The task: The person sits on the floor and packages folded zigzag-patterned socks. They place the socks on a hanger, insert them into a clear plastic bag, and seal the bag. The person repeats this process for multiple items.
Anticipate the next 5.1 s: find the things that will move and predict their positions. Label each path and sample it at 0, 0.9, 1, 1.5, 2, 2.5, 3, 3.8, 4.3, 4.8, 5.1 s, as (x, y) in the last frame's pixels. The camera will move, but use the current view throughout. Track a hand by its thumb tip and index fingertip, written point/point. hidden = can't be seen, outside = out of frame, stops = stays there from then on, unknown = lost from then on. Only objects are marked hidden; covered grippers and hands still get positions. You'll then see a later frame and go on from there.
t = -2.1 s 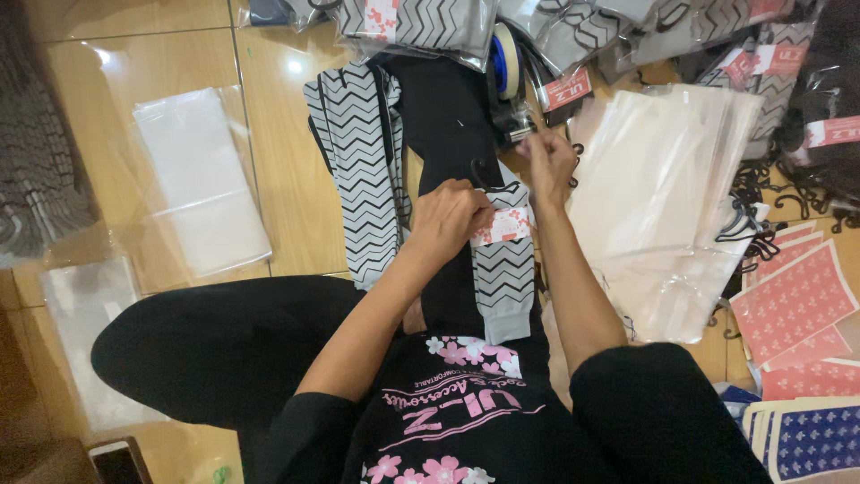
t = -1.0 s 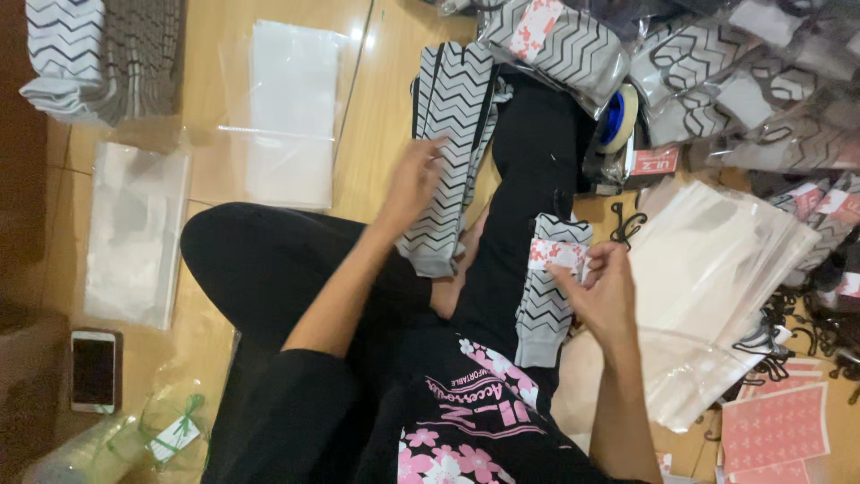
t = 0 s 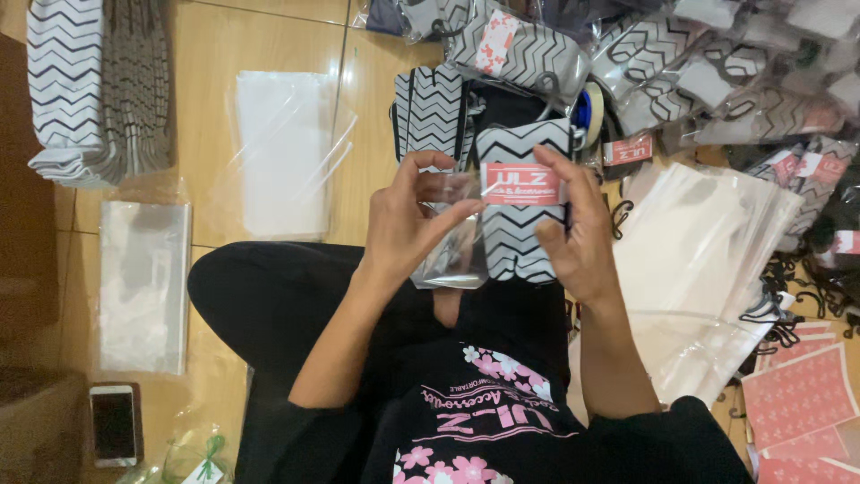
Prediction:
zigzag socks with pink label: (524, 202) (570, 250) (564, 260) (556, 266) (544, 253) (550, 246) (558, 227) (563, 231) (547, 226) (520, 199) (504, 168)
clear plastic bag: (450, 231) (446, 150) (438, 134) (452, 166) (471, 155) (484, 155) (491, 146) (514, 157) (530, 161) (508, 169) (498, 161)
left hand: (481, 206)/(448, 162) (453, 185)/(421, 127) (458, 193)/(426, 130) (457, 183)/(428, 139) (497, 204)/(424, 133) (504, 225)/(443, 138) (474, 168)/(495, 140) (530, 215)/(520, 157) (526, 205)/(519, 166) (515, 189)/(508, 177) (547, 231)/(532, 206)
right hand: (541, 232)/(540, 149) (580, 251)/(620, 185) (575, 261)/(610, 191) (559, 271)/(582, 211) (552, 241)/(575, 188) (556, 237)/(583, 175) (563, 215)/(633, 153) (567, 220)/(590, 166) (540, 221)/(558, 202) (525, 242)/(545, 217) (551, 257)/(569, 191)

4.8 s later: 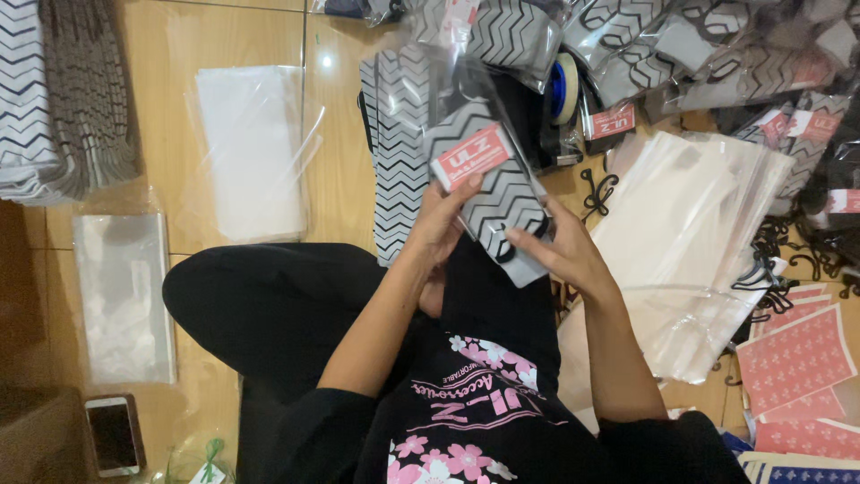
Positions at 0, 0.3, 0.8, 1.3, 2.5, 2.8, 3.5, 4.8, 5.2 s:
zigzag socks with pink label: (489, 186) (472, 154) (570, 230) (522, 268) (518, 166) (523, 216) (502, 156) (521, 213) (405, 2)
clear plastic bag: (473, 155) (465, 147) (573, 216) (520, 262) (519, 166) (529, 203) (502, 160) (517, 217) (404, 5)
left hand: (482, 176)/(476, 163) (519, 217)/(504, 191) (547, 296)/(539, 275) (507, 238)/(497, 224) (396, 195)/(397, 193) (442, 180)/(432, 134) (482, 205)/(466, 222) (511, 195)/(487, 167) (484, 52)/(434, 7)
right hand: (495, 231)/(517, 202) (523, 244)/(540, 173) (625, 179)/(632, 138) (517, 238)/(528, 225) (564, 164)/(582, 160) (595, 182)/(619, 134) (517, 230)/(526, 234) (629, 214)/(639, 204) (713, 334)/(722, 332)

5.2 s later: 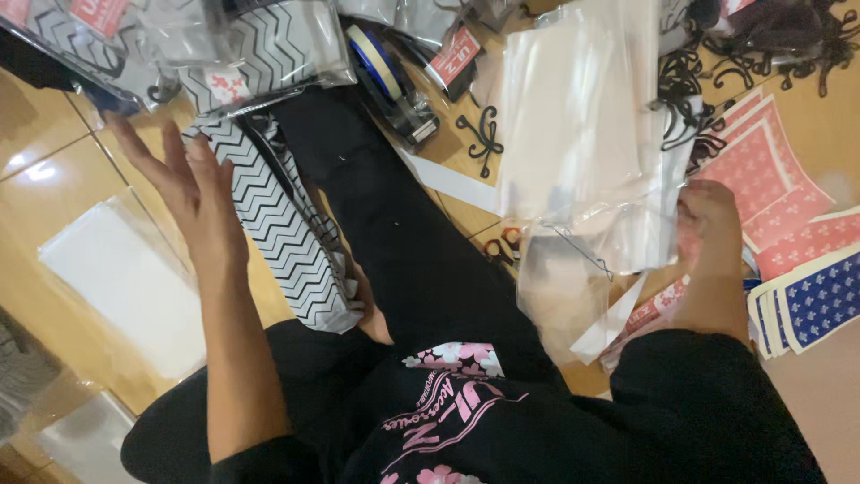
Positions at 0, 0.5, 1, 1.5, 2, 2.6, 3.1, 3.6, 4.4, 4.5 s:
bunch of black plastic hangers: (688, 108) (688, 100) (757, 199) (445, 185) (445, 185) (445, 185) (445, 185) (445, 185) (445, 185) (459, 189)
stack of large clear plastic bags: (585, 134) (585, 134) (585, 134) (585, 134) (585, 134) (585, 149) (598, 139) (614, 129) (617, 120) (617, 120)
left hand: (189, 144)/(112, 122) (250, 215)/(191, 201) (248, 247)/(200, 229) (224, 273)/(180, 258) (293, 295)/(251, 268) (546, 373)/(541, 377) (544, 381)/(550, 360) (567, 357)/(582, 329) (480, 339)/(483, 296) (472, 340)/(474, 296)
right hand: (675, 191)/(683, 183) (677, 137)/(728, 90) (729, 204)/(756, 196) (653, 117)/(649, 94) (537, 129)/(555, 129) (532, 234)/(542, 232) (572, 249)/(546, 211) (588, 238)/(573, 201) (550, 166)/(560, 147) (528, 147)/(568, 125)

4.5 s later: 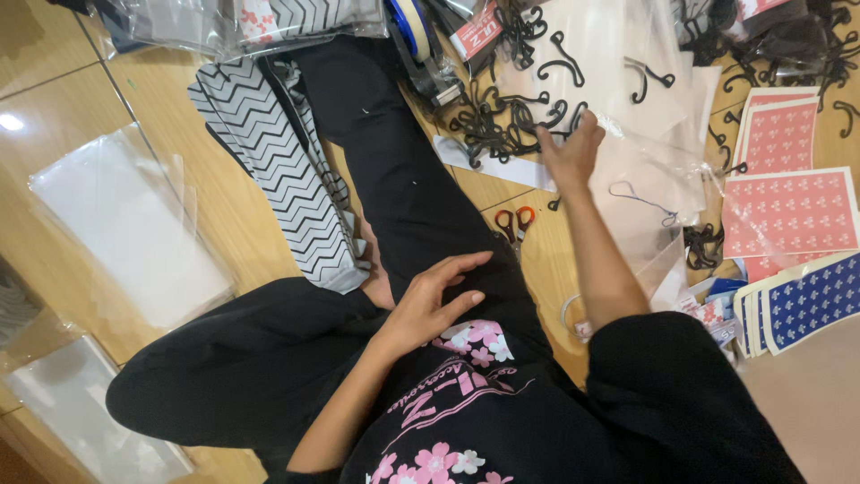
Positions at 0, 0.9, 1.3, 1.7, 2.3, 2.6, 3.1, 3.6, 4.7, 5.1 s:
bunch of black plastic hangers: (504, 124) (476, 146) stops
stack of large clear plastic bags: (632, 114) (630, 97) (642, 96) (616, 102) stops
stack of zigzag socks: (282, 172) (282, 172) (282, 172) (285, 171) (315, 187) (398, 199) (388, 209) (366, 188) stops
pair of zigzag socks: hidden hidden hidden hidden (318, 185) (404, 197) (403, 204) (405, 199) (410, 213) (419, 220)
black plastic hanger: hidden hidden hidden hidden hidden hidden hidden hidden (513, 118) (363, 172)
left hand: (483, 298)/(489, 256) (459, 274)/(460, 237) (448, 265)/(453, 227) (313, 215)/(263, 208) (361, 289)/(356, 259) (414, 285)/(403, 268) (425, 288)/(423, 272) (403, 199)/(401, 153) (388, 172)/(396, 181) (405, 182)/(383, 226)
right hand: (542, 132)/(583, 114) (583, 109)/(609, 70) (621, 105)/(640, 68) (396, 154)/(387, 124) (272, 127)/(287, 102) (367, 98)/(401, 71) (385, 66)/(384, 44) (397, 259)/(428, 157) (479, 147)/(489, 125) (402, 156)/(410, 162)

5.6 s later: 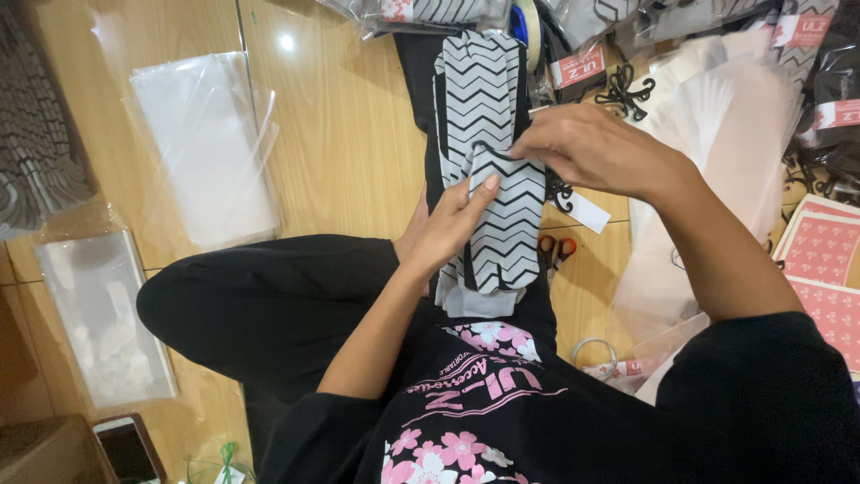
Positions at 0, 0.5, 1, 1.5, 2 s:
pair of zigzag socks: (504, 215) (495, 203) (500, 254) (496, 233) (499, 235)
black plastic hanger: (492, 149) (506, 146) (469, 144) (474, 144) (466, 162)
white paper label strip: (586, 211) (584, 216) (583, 222) (581, 227) (701, 148)
left hand: (502, 180)/(502, 203) (487, 215)/(441, 161) (474, 236)/(468, 179) (486, 188)/(460, 150) (464, 196)/(460, 178)
right hand: (530, 148)/(515, 160) (506, 179)/(539, 86) (571, 188)/(575, 186) (581, 228)/(595, 199) (734, 166)/(733, 167)

